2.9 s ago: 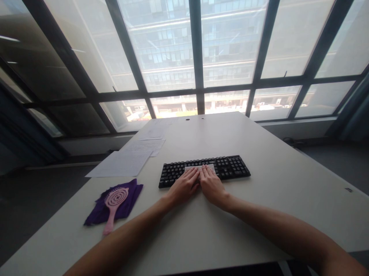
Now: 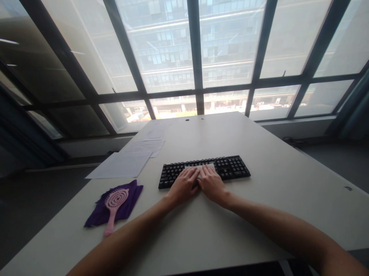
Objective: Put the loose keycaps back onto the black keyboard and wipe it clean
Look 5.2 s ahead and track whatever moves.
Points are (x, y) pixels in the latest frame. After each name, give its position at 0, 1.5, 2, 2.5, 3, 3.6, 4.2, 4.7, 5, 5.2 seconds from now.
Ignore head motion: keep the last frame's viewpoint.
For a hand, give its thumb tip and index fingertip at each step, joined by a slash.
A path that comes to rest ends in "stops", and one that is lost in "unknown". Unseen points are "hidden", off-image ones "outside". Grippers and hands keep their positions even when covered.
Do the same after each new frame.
right hand: (197, 179)/(200, 168) (196, 171)/(200, 163) (198, 168)/(205, 159) (198, 171)/(208, 162) (198, 172)/(210, 162) (199, 173)/(208, 162) (199, 172)/(209, 161) (198, 171)/(202, 161) (195, 173)/(198, 162) (199, 168)/(204, 159)

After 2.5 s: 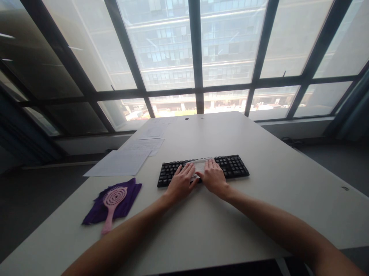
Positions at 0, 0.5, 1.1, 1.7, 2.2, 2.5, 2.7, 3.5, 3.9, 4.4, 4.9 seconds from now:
right hand: (197, 170)/(207, 161) (197, 171)/(209, 161) (198, 172)/(207, 161) (198, 171)/(208, 160) (196, 170)/(201, 160) (194, 172)/(197, 161) (198, 167)/(203, 158) (198, 173)/(206, 162) (198, 173)/(201, 163) stops

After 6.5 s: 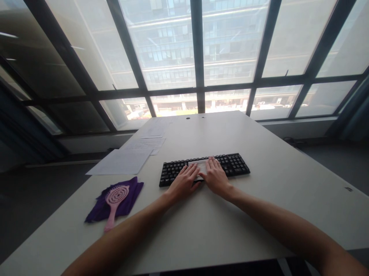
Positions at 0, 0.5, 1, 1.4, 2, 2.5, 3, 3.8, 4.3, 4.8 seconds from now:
right hand: (199, 172)/(206, 160) (200, 172)/(207, 160) (199, 172)/(208, 161) (197, 176)/(205, 163) (196, 176)/(207, 163) (196, 178)/(207, 164) (194, 180)/(202, 165) (194, 181)/(207, 166) (194, 178)/(199, 164) (201, 170)/(208, 160)

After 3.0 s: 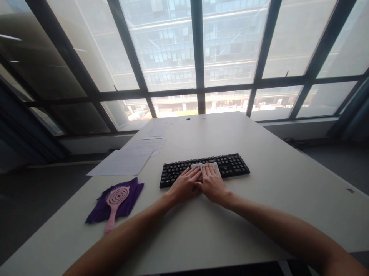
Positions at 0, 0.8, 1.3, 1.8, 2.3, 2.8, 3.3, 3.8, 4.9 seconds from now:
white cleaning wipe: (205, 169) (206, 170) (200, 168) (204, 168) (205, 168) (207, 170) (207, 170) (201, 171) (196, 171)
left hand: (198, 186)/(204, 172) (201, 187)/(206, 174) (200, 182)/(198, 167) (203, 189)/(206, 173) (203, 188)/(206, 175) (204, 191)/(207, 175) (205, 190)/(207, 175) (196, 175)/(195, 178) (196, 185)/(197, 173)
right hand: (194, 181)/(202, 166) (194, 183)/(207, 167) (195, 179)/(199, 165) (201, 171)/(208, 161) (199, 176)/(207, 164) (201, 179)/(209, 166) (201, 187)/(209, 170) (197, 194)/(201, 174) (191, 191)/(195, 172)

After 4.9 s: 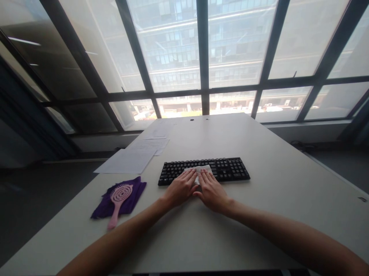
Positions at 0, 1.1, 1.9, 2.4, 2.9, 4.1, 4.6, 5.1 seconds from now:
white cleaning wipe: (198, 172) (200, 170) (197, 173) (208, 171) stops
left hand: (198, 187)/(199, 174) (205, 192)/(203, 171) (196, 186)/(197, 171) (204, 178)/(204, 168) (207, 182)/(211, 171) (204, 178)/(212, 172) (205, 180)/(207, 169) (208, 180)/(207, 170)
right hand: (192, 192)/(197, 173) (194, 190)/(198, 171) (200, 168)/(200, 168) (213, 167)/(210, 163) (211, 181)/(207, 173) (213, 178)/(206, 172) (207, 180)/(205, 169) (209, 177)/(207, 169)

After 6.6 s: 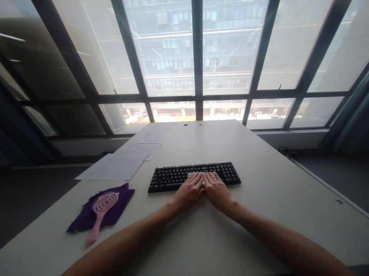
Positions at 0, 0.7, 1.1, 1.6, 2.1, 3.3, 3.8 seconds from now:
white cleaning wipe: (204, 176) (211, 162) (212, 163) (213, 164) stops
left hand: (204, 189)/(206, 178) (208, 166)/(212, 165) (213, 169)/(216, 166) (214, 172)/(215, 165) (212, 170)/(214, 169) (213, 170)/(217, 171) (214, 170)/(216, 172)
right hand: (206, 185)/(202, 176) (217, 166)/(211, 160) (215, 169)/(211, 164) (217, 168)/(212, 167) stops

